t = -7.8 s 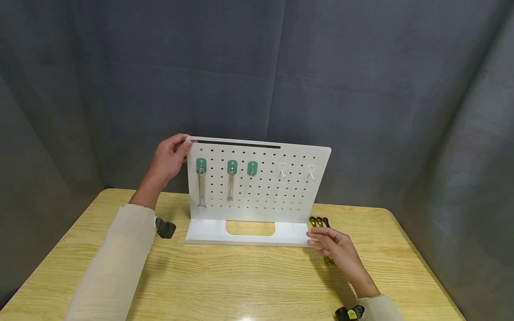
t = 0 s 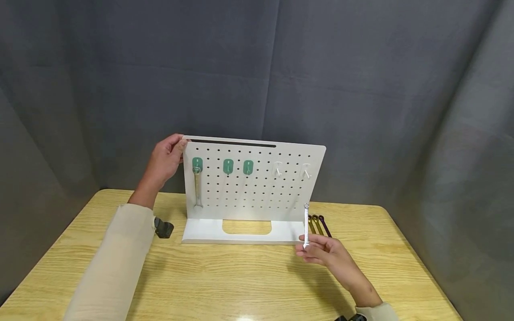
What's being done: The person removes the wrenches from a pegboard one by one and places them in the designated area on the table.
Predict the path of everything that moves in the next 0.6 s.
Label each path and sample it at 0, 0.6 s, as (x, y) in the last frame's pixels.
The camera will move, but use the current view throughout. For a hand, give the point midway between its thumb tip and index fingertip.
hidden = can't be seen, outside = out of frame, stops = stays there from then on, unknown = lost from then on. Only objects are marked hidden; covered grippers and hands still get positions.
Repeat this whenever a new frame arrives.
small silver wrench: (306, 226) (329, 230)
right hand: (300, 238) (324, 236)

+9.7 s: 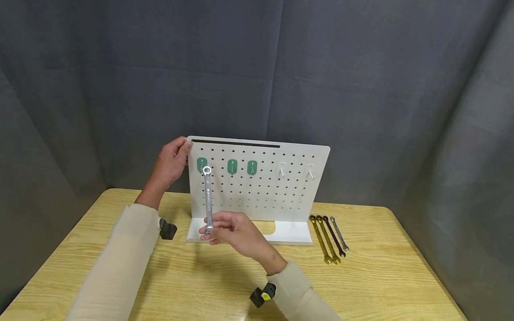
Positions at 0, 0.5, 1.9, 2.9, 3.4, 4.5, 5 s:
large silver wrench: hidden (221, 208) (288, 231) (348, 236) (353, 239) (348, 236) (345, 235)

